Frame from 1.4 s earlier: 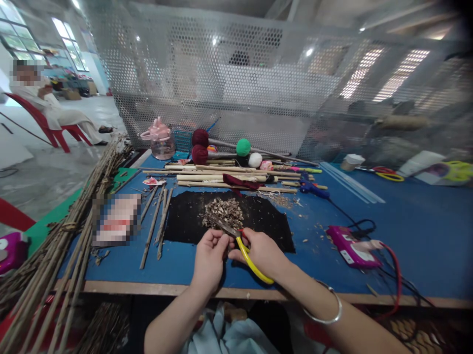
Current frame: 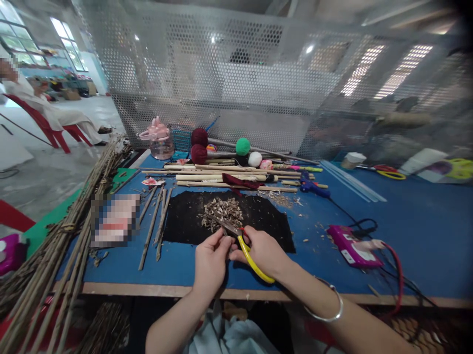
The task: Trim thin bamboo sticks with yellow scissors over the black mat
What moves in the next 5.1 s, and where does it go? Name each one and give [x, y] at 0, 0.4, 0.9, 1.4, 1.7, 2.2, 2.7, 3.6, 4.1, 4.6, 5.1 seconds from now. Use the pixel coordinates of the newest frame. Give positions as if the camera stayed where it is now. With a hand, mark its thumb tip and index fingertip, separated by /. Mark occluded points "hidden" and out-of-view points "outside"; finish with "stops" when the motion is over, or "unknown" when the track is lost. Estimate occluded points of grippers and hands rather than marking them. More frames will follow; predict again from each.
right hand: [230, 255]/[244, 243] [232, 245]/[247, 244] [227, 259]/[239, 239] [228, 254]/[243, 244] [231, 249]/[247, 244] [234, 248]/[248, 247] [236, 244]/[251, 255] [229, 259]/[240, 236] [224, 259]/[238, 234] [227, 253]/[242, 243] [233, 243]/[250, 251]

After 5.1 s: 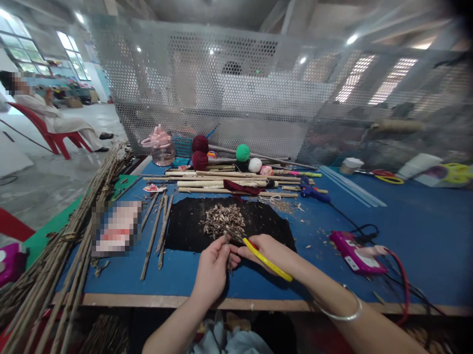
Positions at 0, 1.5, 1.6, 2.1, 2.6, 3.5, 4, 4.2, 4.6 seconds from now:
scissors with yellow and red handles: [251, 248] [244, 249] [245, 249] [245, 248] [246, 245] [242, 251] [243, 248] [245, 246] [241, 251]
right hand: [237, 251]/[254, 259] [231, 257]/[248, 253] [232, 256]/[248, 254] [233, 264]/[245, 246] [235, 254]/[249, 251] [231, 261]/[246, 251] [232, 257]/[246, 251] [233, 258]/[247, 249] [233, 264]/[244, 248]

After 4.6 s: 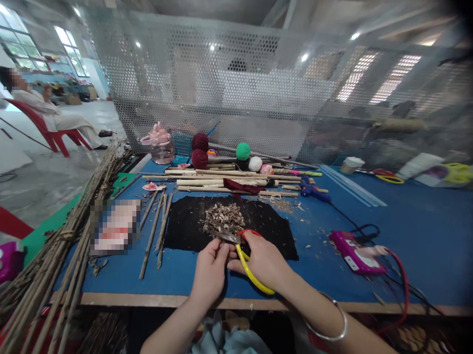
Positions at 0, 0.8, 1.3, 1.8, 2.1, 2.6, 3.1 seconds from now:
left hand: [229, 243]/[235, 242] [233, 245]/[237, 247] [232, 243]/[236, 239] [230, 242]/[227, 238] [228, 243]/[230, 243] [229, 243]/[232, 239] [228, 241]/[229, 234]
right hand: [232, 263]/[243, 248] [233, 257]/[249, 253] [235, 253]/[251, 257] [237, 254]/[250, 250] [231, 262]/[241, 243] [229, 262]/[243, 249] [233, 251]/[247, 254]

